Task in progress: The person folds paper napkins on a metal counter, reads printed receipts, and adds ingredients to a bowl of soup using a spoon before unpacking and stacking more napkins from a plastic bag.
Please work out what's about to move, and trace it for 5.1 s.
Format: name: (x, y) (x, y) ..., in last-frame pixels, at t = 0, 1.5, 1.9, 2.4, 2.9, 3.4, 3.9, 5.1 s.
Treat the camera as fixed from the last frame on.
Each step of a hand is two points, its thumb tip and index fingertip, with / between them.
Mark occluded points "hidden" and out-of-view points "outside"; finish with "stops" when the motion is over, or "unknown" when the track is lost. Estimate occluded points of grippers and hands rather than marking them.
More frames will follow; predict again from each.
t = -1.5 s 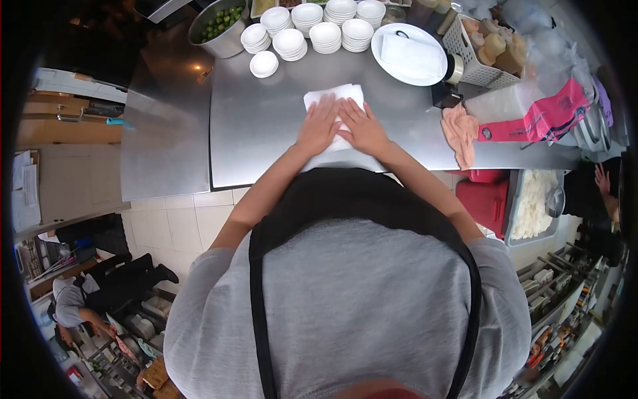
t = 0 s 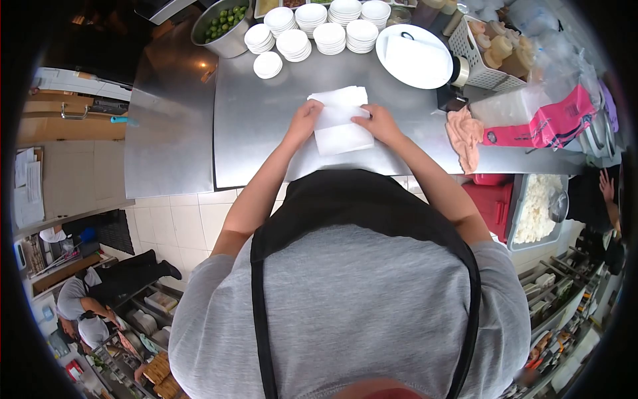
left hand: (321, 104)/(324, 106) (355, 125)/(351, 91) (339, 104)/(343, 85) (329, 89)/(330, 69) (353, 118)/(355, 94) (343, 119)/(346, 91) stops
right hand: (352, 118)/(358, 111) (366, 142)/(358, 126) (360, 126)/(360, 116) (350, 96)/(357, 95) (364, 104)/(366, 87) (358, 145)/(353, 127) stops

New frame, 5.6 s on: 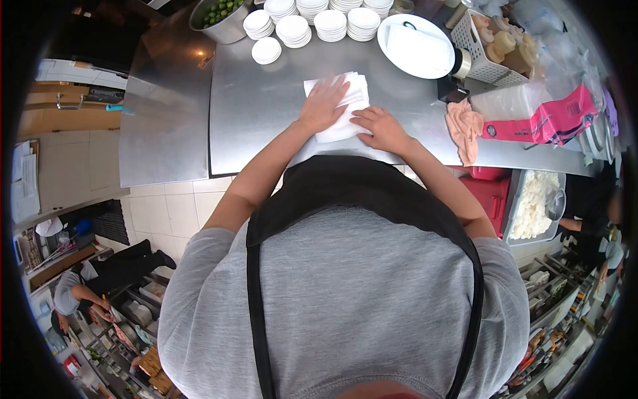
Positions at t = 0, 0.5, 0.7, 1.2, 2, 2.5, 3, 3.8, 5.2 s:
right hand: (361, 134)/(354, 117) (354, 136)/(350, 120) (354, 135)/(350, 120) (356, 112)/(357, 104) (360, 98)/(361, 78) (355, 134)/(348, 115) (357, 132)/(354, 120) (357, 130)/(356, 121) (362, 97)/(365, 77)

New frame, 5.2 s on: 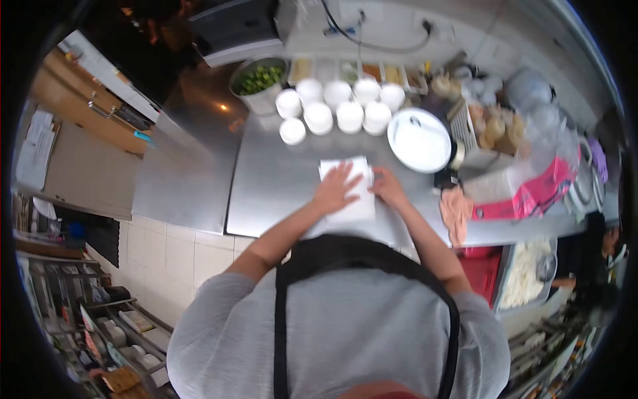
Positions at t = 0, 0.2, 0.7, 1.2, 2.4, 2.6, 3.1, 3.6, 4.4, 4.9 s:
printed paper receipt: hidden outside outside outside outside outside (334, 134) (316, 188) outside outside
printed paper receipt: hidden hidden hidden hidden hidden hidden (288, 56) (248, 167) (267, 173) (328, 157)
printed paper receipt: hidden hidden hidden hidden hidden hidden (299, 98) (266, 164) (279, 192) (338, 188)
left hand: (358, 196)/(361, 171) (357, 191)/(358, 168) (353, 168)/(343, 149) (354, 177)/(343, 155) outside outside (294, 136)/(299, 127) (249, 154)/(271, 144) (277, 184)/(290, 175) (329, 203)/(350, 182)
right hand: (369, 186)/(374, 168) (367, 165)/(369, 151) (341, 168)/(343, 152) (349, 172)/(350, 153) (342, 184)/(353, 156) (344, 173)/(356, 142) (329, 149)/(366, 86) (322, 190)/(305, 177) outside (351, 196)/(358, 154)

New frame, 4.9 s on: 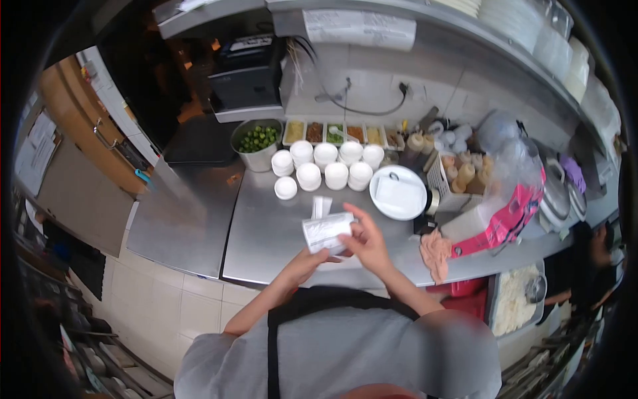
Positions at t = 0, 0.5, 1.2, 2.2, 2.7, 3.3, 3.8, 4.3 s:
printed paper receipt: (321, 207) (385, 229) outside hidden hidden hidden hidden hidden
printed paper receipt: (329, 232) (408, 286) outside hidden hidden hidden hidden (451, 368)
left hand: (322, 243)/(339, 228) (388, 224)/(398, 222) outside unknown
right hand: (340, 238)/(345, 204) (414, 296)/(422, 282) outside unknown

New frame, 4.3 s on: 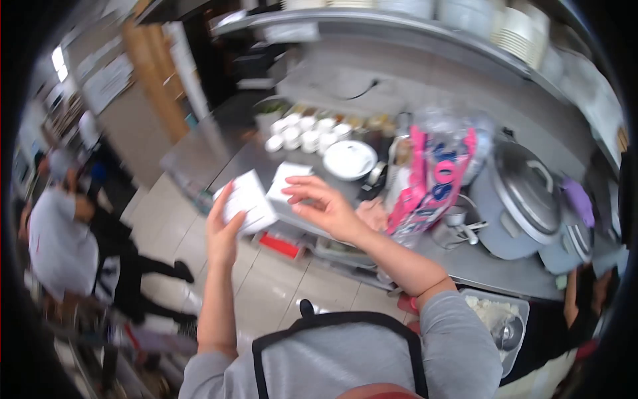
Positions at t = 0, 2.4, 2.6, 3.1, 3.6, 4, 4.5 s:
printed paper receipt: (246, 202) (215, 212) (206, 226) (182, 186) (149, 203) (143, 170) hidden
white paper cup: hidden (207, 54) (212, 125) (195, 178) (157, 197) (151, 167) (139, 164)
left hand: (242, 211)/(232, 183) (217, 214)/(220, 206) (206, 225)/(210, 221) (193, 185)/(194, 184) (157, 200)/(158, 202) (148, 170)/(150, 172) (136, 164)/(138, 164)
right hand: (296, 206)/(284, 190) (218, 32)/(216, 25) (220, 113)/(219, 113) (203, 172)/(204, 172) (196, 176)/(198, 166) (196, 171)/(196, 158) (190, 156)/(192, 145)

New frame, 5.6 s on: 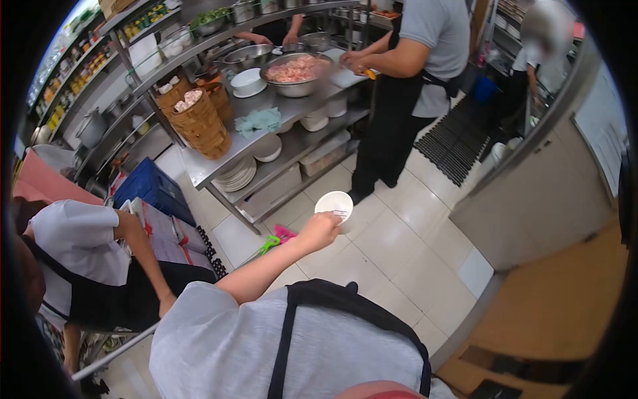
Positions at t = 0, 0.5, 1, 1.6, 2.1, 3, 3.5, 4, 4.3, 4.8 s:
printed paper receipt: (339, 214) (278, 150) (250, 94) outside outside hidden hidden hidden hidden hidden
white paper cup: (334, 209) (275, 160) (244, 108) (246, 100) (246, 100) (246, 100) hidden hidden hidden hidden
left hand: (339, 227)/(338, 224) (284, 158)/(281, 157) (253, 98)/(251, 98) outside outside (236, 234)/(231, 238) (222, 294)/(217, 301) (165, 316)/(163, 322) (169, 347)/(171, 352) outside
right hand: (400, 344)/(405, 345) (398, 174)/(400, 169) (393, 215)/(399, 217) (350, 146)/(352, 146) (349, 87)/(349, 91) (277, 203)/(274, 204) (243, 259)/(239, 259) (215, 249)/(213, 247) (204, 299)/(203, 298) (191, 356)/(189, 356)

